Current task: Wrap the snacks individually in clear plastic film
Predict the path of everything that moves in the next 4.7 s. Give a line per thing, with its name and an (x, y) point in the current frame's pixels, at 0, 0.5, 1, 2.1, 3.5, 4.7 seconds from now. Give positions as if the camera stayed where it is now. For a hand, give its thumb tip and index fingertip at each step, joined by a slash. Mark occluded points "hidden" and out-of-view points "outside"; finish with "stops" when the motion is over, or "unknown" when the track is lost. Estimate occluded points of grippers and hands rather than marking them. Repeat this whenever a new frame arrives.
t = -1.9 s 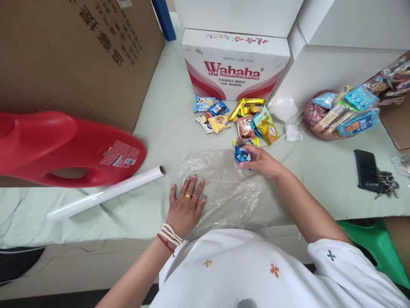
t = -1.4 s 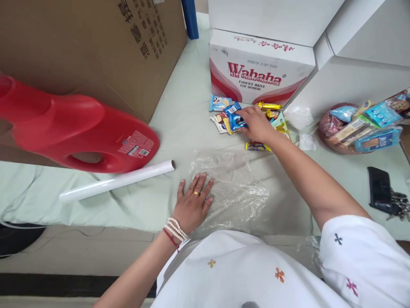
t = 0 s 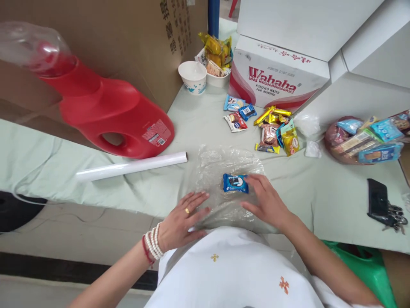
pale yellow snack packet: (263, 167) (250, 176) (237, 187) hidden hidden hidden
clear plastic film sheet: (227, 184) (233, 172) (230, 170) (220, 183) (241, 177) hidden
left hand: (206, 226)/(212, 209) (200, 186)/(203, 190) (212, 184)/(221, 172) (202, 176)/(210, 176) (241, 180)/(237, 170) (225, 189)/(226, 182)
right hand: (240, 204)/(240, 184) (267, 194)/(267, 199) (259, 176)/(261, 180) (245, 189)/(229, 188) (246, 183)/(240, 173) unknown

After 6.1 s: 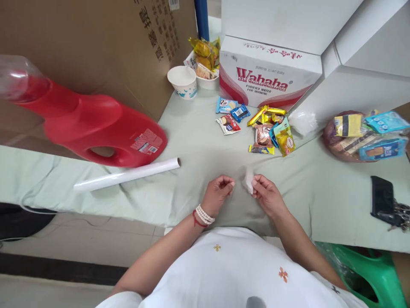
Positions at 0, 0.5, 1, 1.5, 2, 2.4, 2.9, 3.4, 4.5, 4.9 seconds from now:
clear plastic film sheet: (249, 181) (238, 178) (214, 185) (209, 185) (220, 192) (221, 195) (232, 192) (238, 188) (211, 194) (213, 196)
white paper cup with blue pattern: (183, 82) (183, 82) (183, 82) (216, 110) (336, 102) (362, 93) outside outside hidden hidden
white square bowl: (206, 80) (206, 80) (206, 80) (206, 80) (206, 80) (206, 80) (206, 80) (206, 80) (203, 71) (190, 107)
left hand: (238, 182)/(235, 184) (237, 179)/(234, 184) (198, 182)/(200, 192) (192, 182)/(195, 190) (204, 185)/(204, 194) (206, 186)/(204, 195) (221, 184)/(216, 193) (229, 180)/(224, 186) (198, 188)/(200, 193) (199, 188)/(200, 193)
right hand: (251, 181)/(252, 184) (241, 181)/(240, 183) (206, 108)/(201, 106) (235, 110)/(230, 108) (328, 115)/(343, 114) (352, 108)/(360, 104) outside outside (200, 80)/(202, 77) (199, 117)/(197, 118)

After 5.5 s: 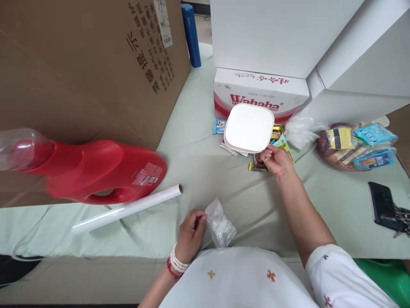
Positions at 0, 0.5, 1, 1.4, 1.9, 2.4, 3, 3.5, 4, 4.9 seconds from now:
clear plastic film sheet: (220, 224) (219, 208) (250, 201) (253, 206) (270, 215) (268, 198) (248, 207) (248, 219) (255, 213) (237, 224)
white square bowl: (249, 129) (355, 148) (324, 187) stops
orange cracker packet: (258, 156) (258, 156) (258, 156) (258, 156) (258, 156) (258, 156) (258, 156) (258, 156) (258, 156) (240, 204)
left hand: (205, 216)/(205, 220) (204, 205)/(200, 207) (239, 203)/(231, 199) (224, 199)/(217, 198) (264, 207)/(263, 196) (254, 202)/(247, 203) (231, 193)/(225, 198) (219, 199)/(216, 203) (232, 219)/(239, 206) (230, 236)/(221, 204)
right hand: (263, 143)/(271, 143) (359, 183)/(362, 184) (310, 206)/(309, 192) (269, 189)/(268, 190) (273, 204)/(270, 205) (288, 206)/(281, 209) (284, 197)/(276, 199) (274, 208)/(272, 205) (280, 208)/(283, 211) (244, 213)/(242, 193)

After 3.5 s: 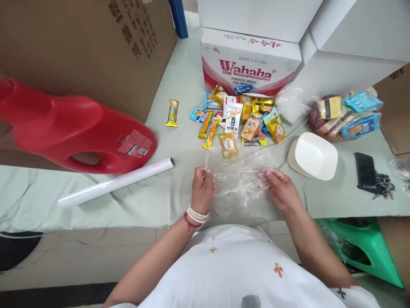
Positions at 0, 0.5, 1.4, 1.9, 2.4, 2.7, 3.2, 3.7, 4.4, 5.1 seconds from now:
clear plastic film sheet: (238, 181) (246, 180) (229, 188) (229, 188) (230, 175) (227, 174) (232, 179) (232, 176) (228, 179) (241, 181)
orange cracker packet: (250, 129) (250, 129) (232, 174) (232, 181) (232, 181) (232, 181) (232, 182) (228, 178) (231, 178) (239, 181)
left hand: (210, 168)/(208, 173) (225, 188)/(231, 177) (223, 204)/(214, 175) (203, 225)/(212, 214) (196, 176)/(195, 178) (183, 169)/(186, 161) (221, 185)/(223, 189) (216, 175)/(220, 163) (202, 186)/(202, 186) (236, 179)/(235, 168)
right hand: (265, 172)/(263, 172) (271, 176)/(274, 180) (235, 180)/(234, 163) (250, 216)/(245, 209) (265, 173)/(263, 174) (245, 153)/(245, 140) (239, 193)/(240, 199) (239, 186)/(229, 180) (243, 184)/(244, 185) (252, 180)/(253, 178)

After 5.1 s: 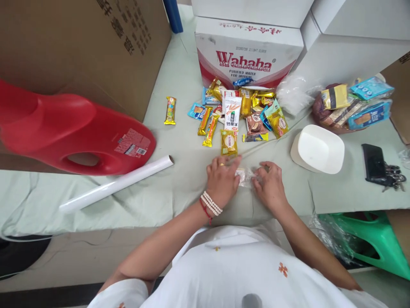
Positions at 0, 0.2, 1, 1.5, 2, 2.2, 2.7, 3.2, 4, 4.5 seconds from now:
clear plastic film sheet: (244, 177) (243, 176) (325, 146) (324, 151) stops
orange cracker packet: (242, 177) (240, 175) (325, 146) (324, 151) stops
dark red bowl of wrapped snacks: (350, 106) (350, 106) (350, 106) (351, 106) (384, 113) (392, 108) (384, 106) stops
clear plastic film sheet: hidden hidden hidden hidden (314, 105) (314, 105) (311, 106) (263, 147) (231, 171) (223, 169)
left hand: (238, 175)/(237, 164) (238, 178)/(232, 170) (227, 188)/(225, 186) (207, 194)/(206, 194) (205, 193)/(207, 194) (206, 193)/(208, 194) (206, 193)/(209, 195) (229, 186)/(229, 181) (229, 181)/(227, 186) (193, 165)/(190, 169)
right hand: (255, 176)/(256, 174) (253, 181)/(249, 179) (336, 141)/(334, 138) (329, 124)/(341, 127) (359, 134)/(368, 136) (370, 128)/(379, 129) (320, 112)/(319, 109) (272, 145)/(272, 151) (242, 166)/(243, 176) (251, 172)/(257, 179)

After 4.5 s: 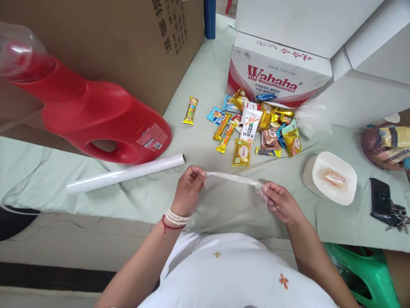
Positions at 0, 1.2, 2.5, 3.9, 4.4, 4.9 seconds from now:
clear plastic film sheet: (234, 179) (252, 196) (249, 195) (250, 202) stops
golden yellow snack pouch: (242, 153) (242, 153) (242, 153) (237, 147) (242, 192) (254, 190)
left hand: (207, 170)/(202, 172) (234, 202)/(231, 203) (212, 187)/(215, 182) (232, 214)/(230, 181) (220, 202)/(231, 176) (219, 230)/(238, 220)
right hand: (263, 187)/(265, 194) (255, 185)/(255, 192) (274, 192)/(269, 200) (240, 150)/(244, 138) (255, 199)/(239, 189) (275, 242)/(267, 230)

